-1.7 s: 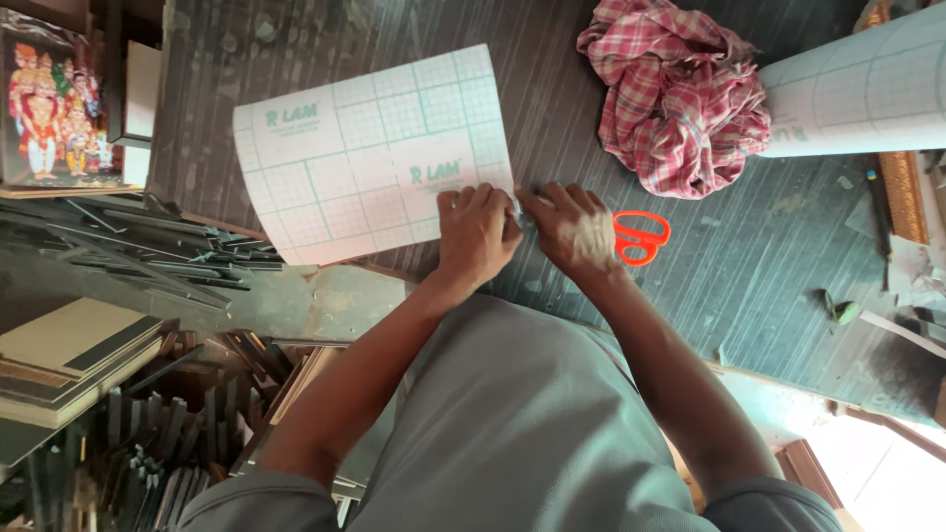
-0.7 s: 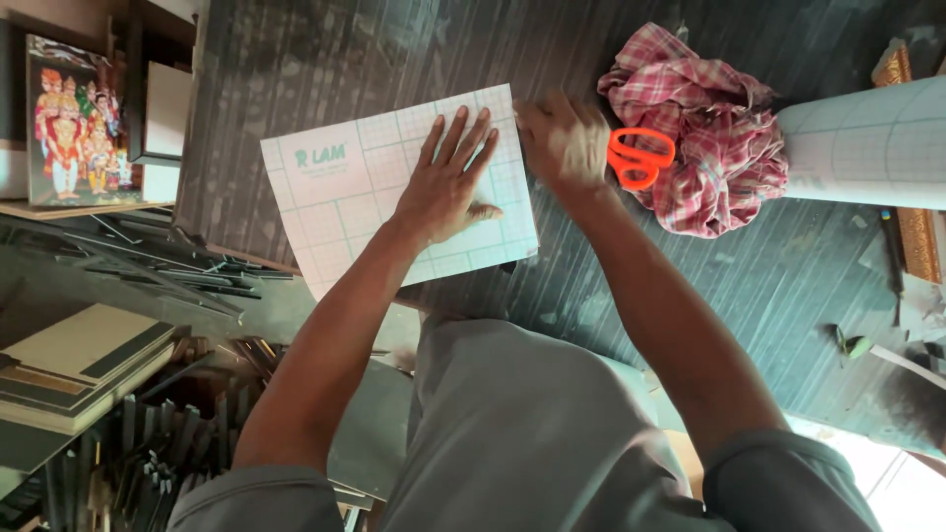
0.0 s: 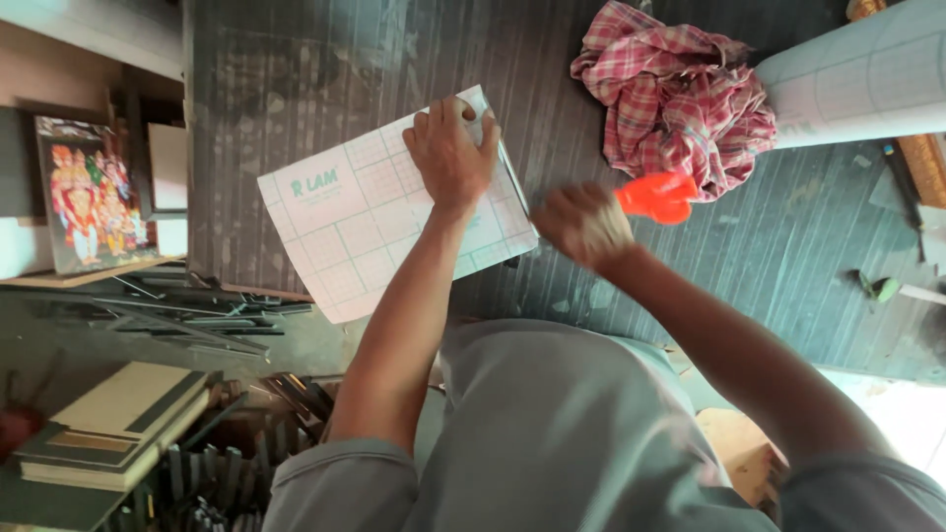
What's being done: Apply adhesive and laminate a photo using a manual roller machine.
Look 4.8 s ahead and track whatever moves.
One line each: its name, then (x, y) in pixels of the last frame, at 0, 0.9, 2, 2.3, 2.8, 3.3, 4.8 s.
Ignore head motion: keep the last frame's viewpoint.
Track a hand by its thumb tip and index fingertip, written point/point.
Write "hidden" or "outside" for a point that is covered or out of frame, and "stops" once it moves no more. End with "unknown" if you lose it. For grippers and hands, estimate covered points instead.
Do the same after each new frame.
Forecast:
laminating film sheet with grid-printed backing: (396, 204) (386, 209) (392, 213) (393, 215) (195, 363) (95, 460) (421, 207)
orange-handled scissors: (628, 199) (664, 231) stops
left hand: (492, 113)/(472, 118) (468, 104)/(464, 114) (482, 148)/(476, 112) (470, 148)/(464, 110) (315, 387)/(286, 373) outside (476, 104)/(461, 97)
right hand: (540, 227)/(542, 218) (517, 238)/(509, 195) (528, 260)/(521, 230) (529, 262)/(527, 256) (297, 413)/(299, 410) (209, 386)/(215, 372) (537, 228)/(542, 247)

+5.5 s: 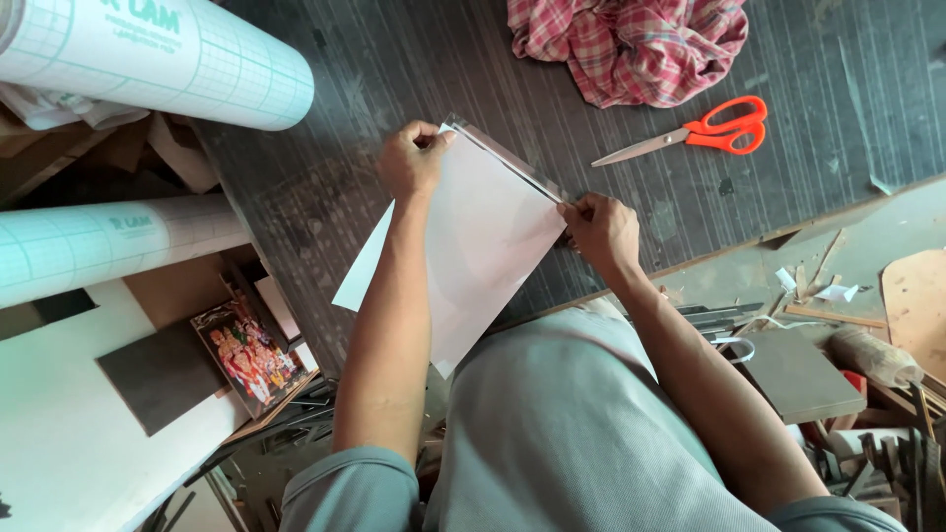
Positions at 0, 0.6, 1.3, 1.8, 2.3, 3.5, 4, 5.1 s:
laminating film sheet with grid-printed backing: (458, 245) (456, 243) (457, 245) (445, 239) (456, 241) (530, 275) (836, 295) outside
left hand: (453, 135)/(439, 137) (453, 133)/(438, 135) (452, 134)/(434, 134) (535, 220)/(535, 174) (450, 153)/(448, 108) (462, 307)/(446, 302) (716, 321)/(711, 296) outside
right hand: (564, 206)/(572, 220) (562, 206)/(572, 221) (577, 244)/(561, 195) (582, 244)/(561, 197) (588, 242)/(565, 197) (573, 352)/(577, 342) (906, 434)/(877, 402) outside

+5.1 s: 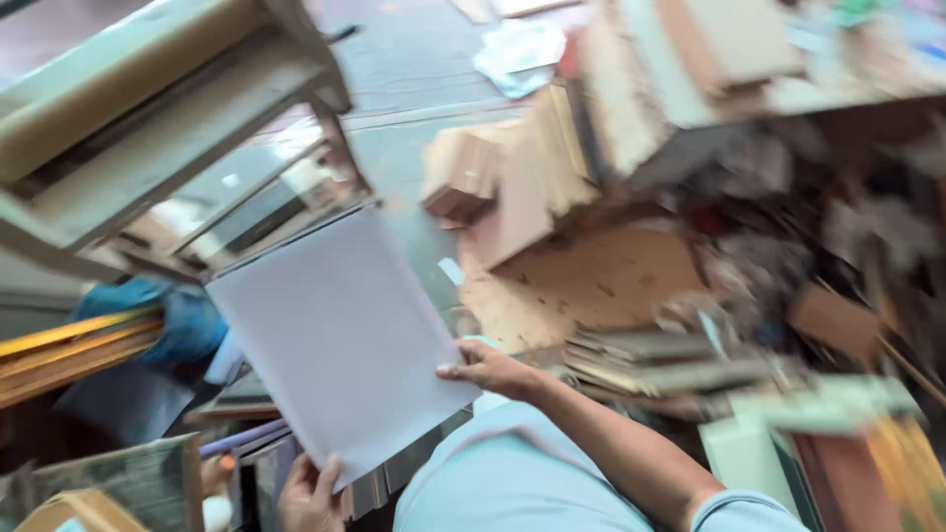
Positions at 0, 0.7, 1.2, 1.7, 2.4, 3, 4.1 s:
laminating film sheet with grid-printed backing: (340, 343) (780, 96) outside outside outside outside outside
printed group photo: hidden hidden hidden outside (938, 43) (938, 33) outside
left hand: (341, 454)/(333, 437) (784, 167)/(770, 167) (924, 103)/(914, 104) (935, 64)/(922, 84) (944, 94)/(937, 98) outside/(934, 103) outside/(931, 101)
right hand: (443, 371)/(430, 364) (841, 111)/(822, 120) outside outside outside outside outside

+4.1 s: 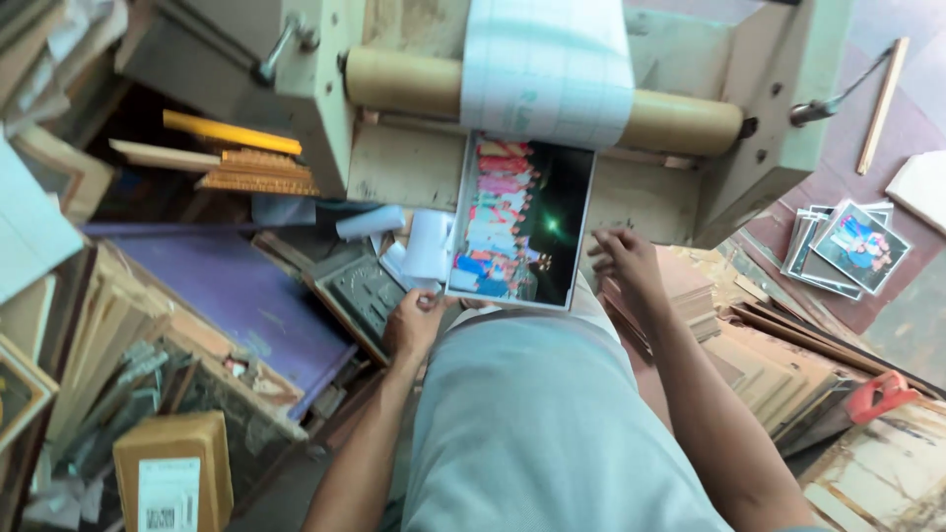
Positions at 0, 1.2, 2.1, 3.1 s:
printed group photo: (522, 219) (521, 216) (504, 234) (520, 219)
left hand: (454, 300)/(431, 299) (452, 128)/(441, 132) (448, 149)/(440, 142) (468, 164)/(458, 166)
right hand: (601, 236)/(593, 237) (605, 143)/(603, 153) (757, 169)/(742, 164) (764, 174)/(767, 172)

